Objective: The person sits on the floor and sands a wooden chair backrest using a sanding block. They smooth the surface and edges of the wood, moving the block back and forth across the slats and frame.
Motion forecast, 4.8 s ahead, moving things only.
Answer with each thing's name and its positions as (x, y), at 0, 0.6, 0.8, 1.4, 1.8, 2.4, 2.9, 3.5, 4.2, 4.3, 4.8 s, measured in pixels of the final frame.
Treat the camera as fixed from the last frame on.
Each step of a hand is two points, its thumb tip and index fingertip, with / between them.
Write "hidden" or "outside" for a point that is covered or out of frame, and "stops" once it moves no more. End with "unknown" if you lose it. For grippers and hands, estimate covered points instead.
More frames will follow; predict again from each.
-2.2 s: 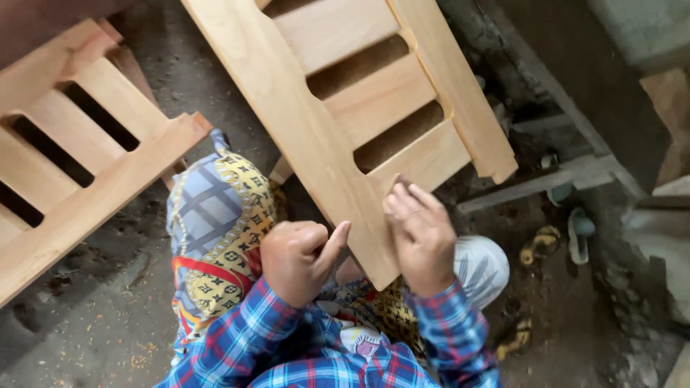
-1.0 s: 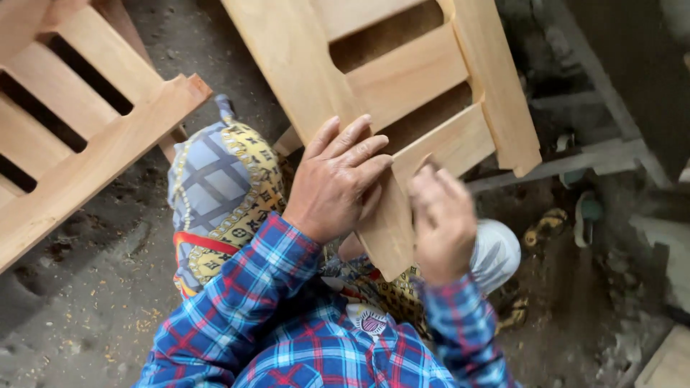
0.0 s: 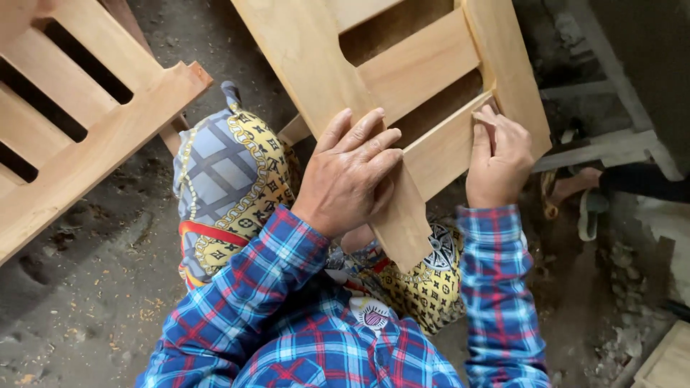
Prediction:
short four-slat wooden chair backrest: (396, 32) (395, 32) (397, 29) (396, 32) (398, 31) (384, 8) (378, 7) (378, 8) (388, 13) stops
sandpaper sanding block: (485, 112) (484, 109) (467, 127) (493, 133) (467, 134) (412, 63) (379, 76) (376, 65) (432, 113) (416, 148) (393, 155)
left hand: (390, 173)/(398, 154) (387, 174)/(406, 137) (385, 172)/(404, 136) (386, 170)/(400, 146) (377, 178)/(408, 118) (368, 161)/(390, 93) (369, 159)/(390, 99) (372, 162)/(389, 100) (388, 172)/(367, 84) (397, 179)/(362, 81) (401, 174)/(408, 154)
right hand: (474, 123)/(473, 117) (471, 119)/(471, 111) (457, 137)/(455, 132) (484, 144)/(485, 134) (456, 147)/(455, 141) (405, 87)/(398, 73) (374, 99)/(363, 93) (363, 91)/(357, 77) (431, 99)/(433, 86) (417, 132)/(418, 121) (427, 236)/(459, 172)

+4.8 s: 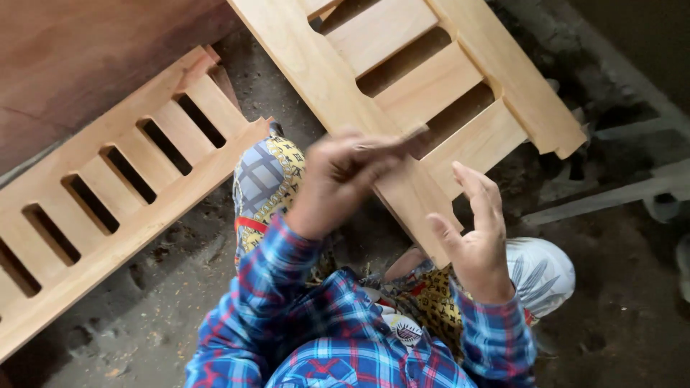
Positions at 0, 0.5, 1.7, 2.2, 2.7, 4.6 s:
short four-slat wooden chair backrest: (404, 64) (399, 62) (406, 66) (402, 65) (405, 63) (437, 68)
sandpaper sanding block: (390, 145) (422, 208) (420, 205) (373, 128) (302, 54) (247, 40)
left hand: (397, 160)/(402, 145) (435, 258)/(451, 234) (431, 230)/(446, 214) (379, 134)/(399, 139) (329, 72)/(328, 67) (286, 64)/(285, 42)
right hand: (427, 218)/(456, 168) (415, 253)/(463, 207) (406, 233)/(455, 192) (405, 235)/(459, 191) (408, 240)/(474, 195) (438, 196)/(469, 138)

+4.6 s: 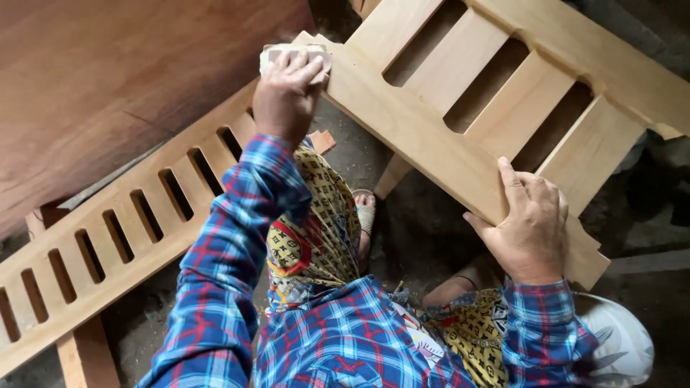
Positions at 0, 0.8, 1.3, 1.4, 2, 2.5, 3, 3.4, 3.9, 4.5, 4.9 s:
short four-slat wooden chair backrest: (486, 86) (489, 90) (495, 90) (497, 88) (495, 87) (497, 90) (500, 94) (501, 95) (496, 93) (504, 95) (493, 91)
sandpaper sanding block: (295, 63) (345, 78) (295, 41) (297, 43) (327, 70) (455, 149) (489, 179) (329, 63) (422, 136) (486, 186) (355, 89)
left hand: (328, 83)/(328, 63) (378, 99)/(390, 101) (318, 62)/(336, 49) (327, 59)/(329, 42) (361, 97)/(360, 76) (448, 162)/(466, 150) (496, 210)/(513, 194) (357, 82)/(354, 63) (417, 165)/(438, 148) (495, 225)/(506, 203) (380, 118)/(387, 92)
right hand: (468, 218)/(505, 160) (468, 218)/(506, 165) (472, 218)/(515, 165) (473, 216)/(515, 163) (469, 216)/(518, 160) (472, 209)/(532, 154) (492, 198)/(535, 153) (471, 217)/(532, 156) (473, 218)/(532, 158) (507, 206)/(537, 161) (495, 234)/(557, 179)

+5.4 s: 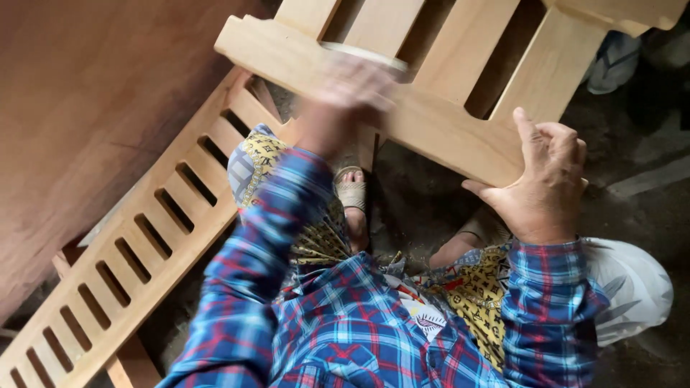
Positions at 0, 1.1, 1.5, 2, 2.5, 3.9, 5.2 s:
sandpaper sanding block: (361, 70) (319, 82) (412, 121) (443, 127) (324, 78) (477, 137) (457, 41)
left hand: (371, 103)/(397, 87) (341, 97)/(354, 82) (421, 160)/(435, 130) (451, 165)/(470, 134) (355, 101)/(360, 91) (488, 177)/(501, 146) (479, 77)/(487, 62)
right hand: (467, 188)/(520, 112) (472, 191)/(509, 124) (475, 190)/(515, 128) (509, 206)/(555, 148) (511, 213)/(552, 157) (494, 173)/(516, 136) (489, 196)/(516, 135)

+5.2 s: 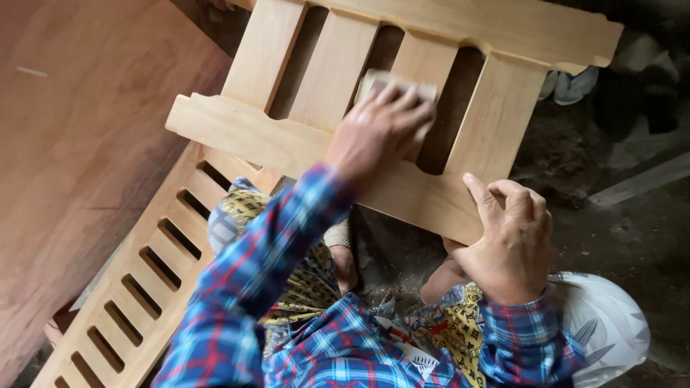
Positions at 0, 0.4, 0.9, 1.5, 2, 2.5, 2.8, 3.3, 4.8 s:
short four-slat wooden chair backrest: (373, 81) (370, 81) (370, 84) (369, 85) (385, 95) (382, 96) (387, 95) (390, 97) (388, 112)
sandpaper sanding block: (397, 97) (416, 95) (392, 127) (425, 63) (314, 138) (324, 166) (345, 100) (352, 90) (249, 182)
left hand: (424, 128)/(429, 114) (440, 127)/(450, 104) (413, 154)/(427, 143) (459, 93)/(454, 83) (326, 157)/(335, 137) (341, 190)/(350, 171) (361, 125)/(371, 111) (372, 110)/(380, 102) (273, 195)/(282, 182)
right hand: (456, 236)/(470, 178) (459, 238)/(467, 177) (460, 235)/(469, 179) (467, 237)/(467, 178) (500, 237)/(505, 171) (407, 215)/(422, 151) (420, 213)/(420, 156) (424, 213)/(423, 157) (425, 227)/(423, 162)

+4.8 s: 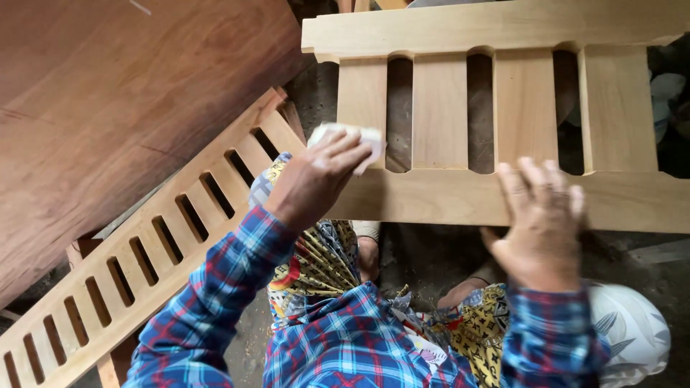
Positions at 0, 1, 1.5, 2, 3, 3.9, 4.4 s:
short four-slat wooden chair backrest: (481, 112) (486, 111) (483, 112) (479, 115) (474, 107) stops
sandpaper sanding block: (347, 143) (357, 155) (410, 195) (436, 176) (513, 188) (662, 188) (514, 182)
left hand: (367, 160)/(375, 152) (365, 172)/(378, 169) (419, 221)/(431, 202) (417, 229)/(425, 184) (384, 217)/(371, 152) (387, 210)/(368, 151) (390, 208)/(368, 151)
right hand: (486, 231)/(505, 166) (477, 213)/(485, 169) (486, 220)/(496, 162) (400, 205)/(406, 172) (482, 202)/(490, 177) (625, 191)/(651, 172) (502, 179)/(489, 184)

